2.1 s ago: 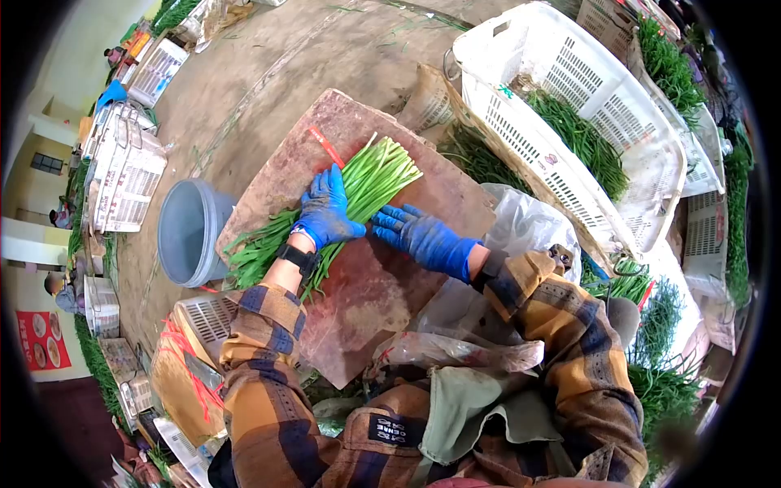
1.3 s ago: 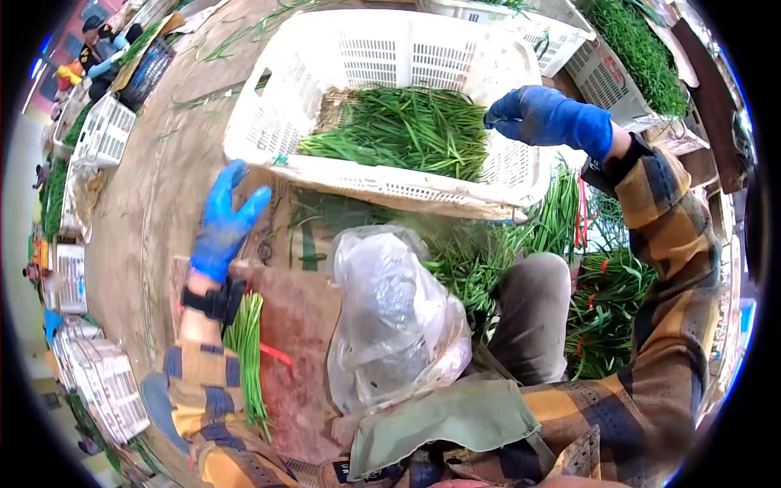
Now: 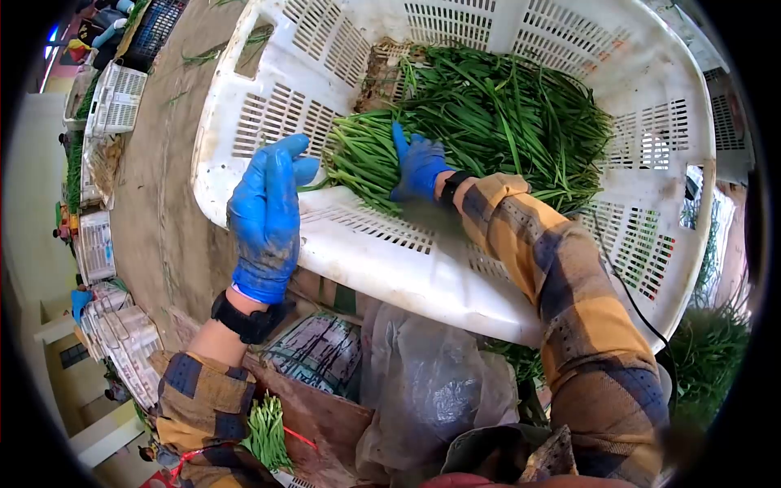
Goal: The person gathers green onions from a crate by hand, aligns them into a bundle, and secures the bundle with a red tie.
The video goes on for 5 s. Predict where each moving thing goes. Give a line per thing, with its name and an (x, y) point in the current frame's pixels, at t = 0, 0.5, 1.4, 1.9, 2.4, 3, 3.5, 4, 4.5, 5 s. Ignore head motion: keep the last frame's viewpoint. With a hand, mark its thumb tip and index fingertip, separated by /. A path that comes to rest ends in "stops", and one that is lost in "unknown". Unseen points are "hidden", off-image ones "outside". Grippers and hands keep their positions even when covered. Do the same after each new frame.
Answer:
bunch of green onions: (397, 168) (400, 168) (457, 182) (485, 213) (480, 226) (512, 239) (502, 228) (512, 221) (538, 195) (514, 201)
left hand: (276, 154)/(300, 139) (279, 155)/(299, 144) (464, 256)/(391, 127) (477, 242)/(467, 173) (468, 273)/(463, 154) (500, 300)/(474, 143) (509, 270)/(460, 141) (523, 254)/(504, 226) (501, 249)/(508, 123) (433, 227)/(439, 187)
right hand: (396, 194)/(401, 124) (402, 183)/(413, 149) (483, 240)/(486, 168) (543, 273)/(531, 198) (508, 289)/(498, 119) (548, 308)/(545, 168) (526, 281)/(512, 204) (530, 254)/(521, 209) (534, 200)/(528, 174) (546, 197)/(546, 179)

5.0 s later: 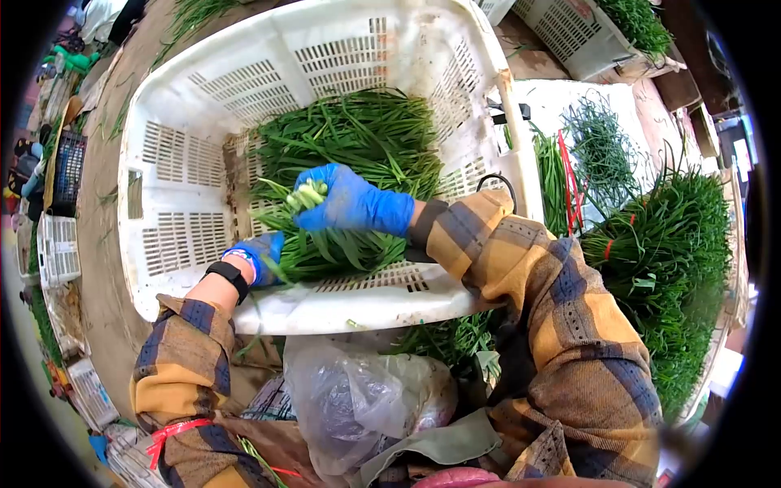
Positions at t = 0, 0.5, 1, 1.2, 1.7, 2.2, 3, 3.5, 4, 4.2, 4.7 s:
bunch of green onions: (327, 226) (356, 172) hidden hidden outside outside outside outside hidden hidden outside
left hand: (281, 272)/(279, 242) (265, 259)/(269, 243) unknown
right hand: (298, 222)/(297, 209) outside unknown

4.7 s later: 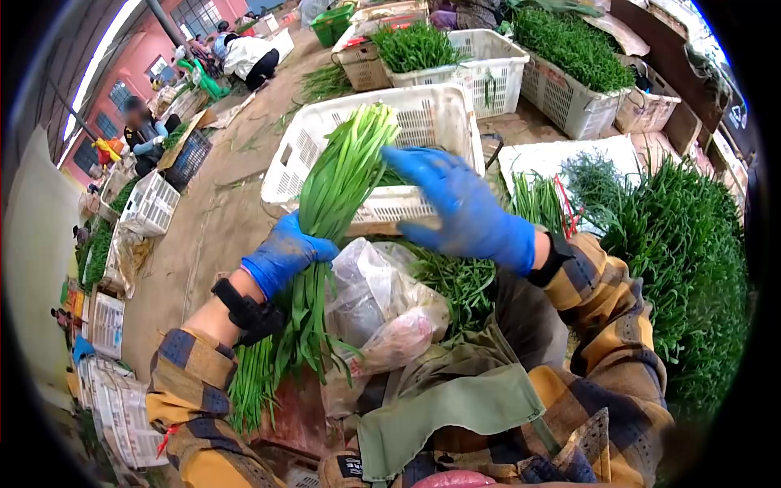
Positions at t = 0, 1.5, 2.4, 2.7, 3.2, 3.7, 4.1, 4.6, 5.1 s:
bunch of green onions: (320, 232) (275, 250) (315, 282) (308, 289) (327, 272) (285, 228) (294, 221) (303, 254) (323, 275)
translucent plastic bag: (378, 315) (378, 315) (378, 315) (378, 315) (378, 315) (380, 315) (385, 312) (387, 341) (387, 341)
left hand: (337, 250)/(339, 225) (307, 243)/(299, 226) (231, 290)/(232, 276) (242, 286)/(242, 263) (262, 263)/(258, 249) (205, 243)/(214, 226) (210, 250)/(216, 228) (238, 290)/(242, 273) (243, 298)/(233, 288)
right hand: (409, 218)/(390, 149) (352, 297)/(339, 238) (404, 243)/(403, 254) (416, 235)/(403, 233) (419, 230)/(405, 219) (391, 305)/(396, 292) (357, 379)/(351, 375) (433, 259)/(429, 256) (430, 230)/(411, 230)

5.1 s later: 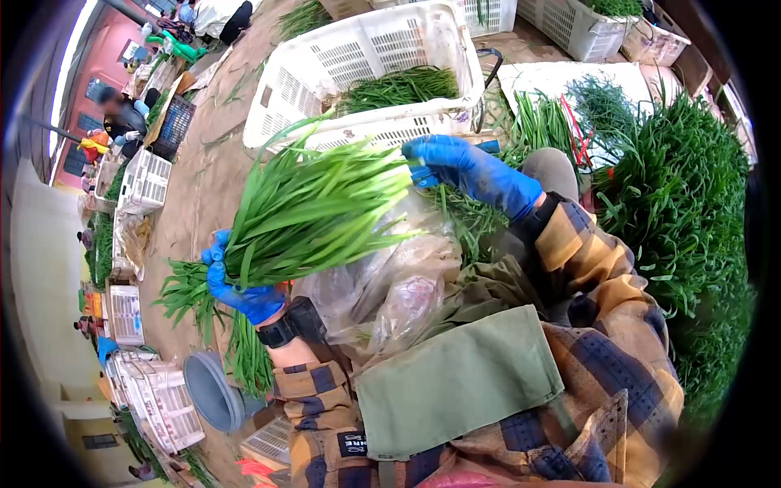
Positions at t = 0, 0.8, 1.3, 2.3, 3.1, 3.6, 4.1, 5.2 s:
bunch of green onions: (299, 220) (296, 242) (299, 251) (307, 254) (305, 255) (300, 250) (300, 256) (306, 283)
left hand: (221, 260)/(208, 252) (219, 282)/(219, 278) (223, 284)/(219, 279) (224, 296)/(226, 291) (229, 286)/(235, 272) (228, 290)/(235, 273) (234, 294)/(238, 278) (237, 296)/(238, 300)
right hand: (422, 150)/(400, 153) (439, 171)/(433, 182) (385, 242)/(381, 224) (384, 185)/(380, 195) (395, 225)/(380, 220) (376, 226)/(362, 200) (391, 154)/(393, 155) (427, 203)/(417, 175)

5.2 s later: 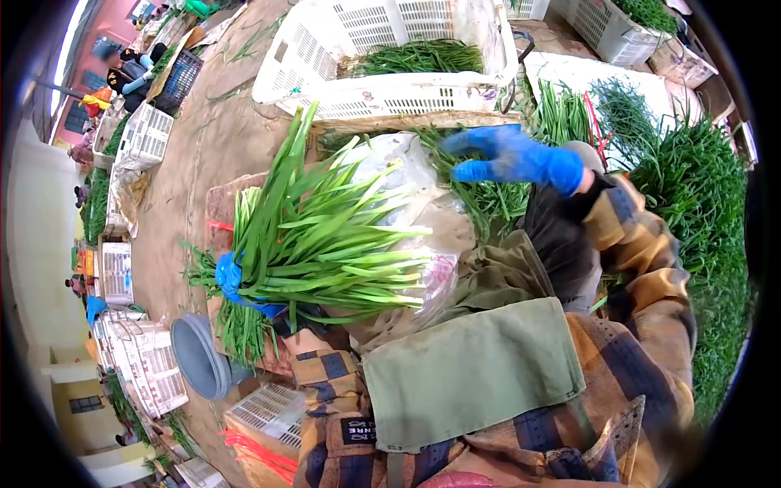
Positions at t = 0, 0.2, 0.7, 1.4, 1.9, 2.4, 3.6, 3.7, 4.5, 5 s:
bunch of green onions: (311, 250) (314, 246) (312, 254) (317, 252) (318, 254) (322, 253) (319, 255) (320, 257) (303, 245) (265, 49)
left hand: (234, 260)/(235, 264) (234, 260)/(234, 264) (238, 262)/(238, 269) (239, 260)/(238, 267) (236, 272)/(236, 278) (229, 275)/(228, 277) (239, 274)/(249, 269) (240, 275)/(251, 270) (208, 247)/(221, 228) (260, 11)/outside
right hand: (459, 177)/(448, 146) (390, 199)/(368, 183) (470, 135)/(479, 133) (432, 168)/(432, 172) (461, 152)/(469, 155) (371, 162)/(335, 129) (424, 172)/(423, 175) (464, 130)/(468, 130) (484, 167)/(481, 151) (292, 111)/outside

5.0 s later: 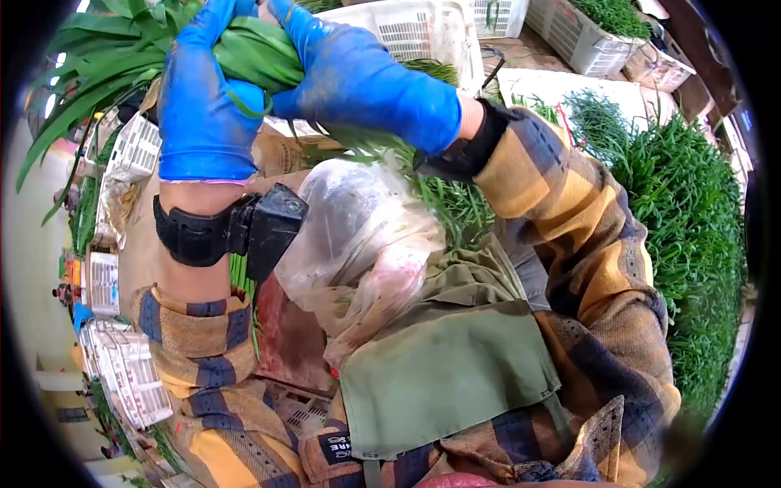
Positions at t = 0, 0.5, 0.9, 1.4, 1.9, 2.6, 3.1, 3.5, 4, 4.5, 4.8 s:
bunch of green onions: (250, 61) (336, 153) (273, 193) (259, 210) (256, 217) (264, 198) (272, 203) (261, 216) (259, 221) (208, 171) (203, 141)
left hand: (248, 33)/(251, 8) (276, 106)/(308, 68) (187, 180)/(190, 152) (184, 216)/(181, 204) (181, 245)/(178, 235) (192, 219)/(191, 205) (198, 225)/(197, 209) (185, 235)/(181, 227) (182, 237)/(180, 233) (129, 214)/(124, 201) (179, 129)/(184, 113)
right hand: (268, 108)/(283, 12) (328, 209)/(300, 190) (396, 121)/(385, 121) (329, 180)/(327, 187) (413, 139)/(417, 138) (332, 171)/(324, 167) (378, 179)/(380, 178) (450, 143)/(458, 132) (402, 115)/(407, 129) (367, 197)/(366, 203) (311, 81)/(262, 134)

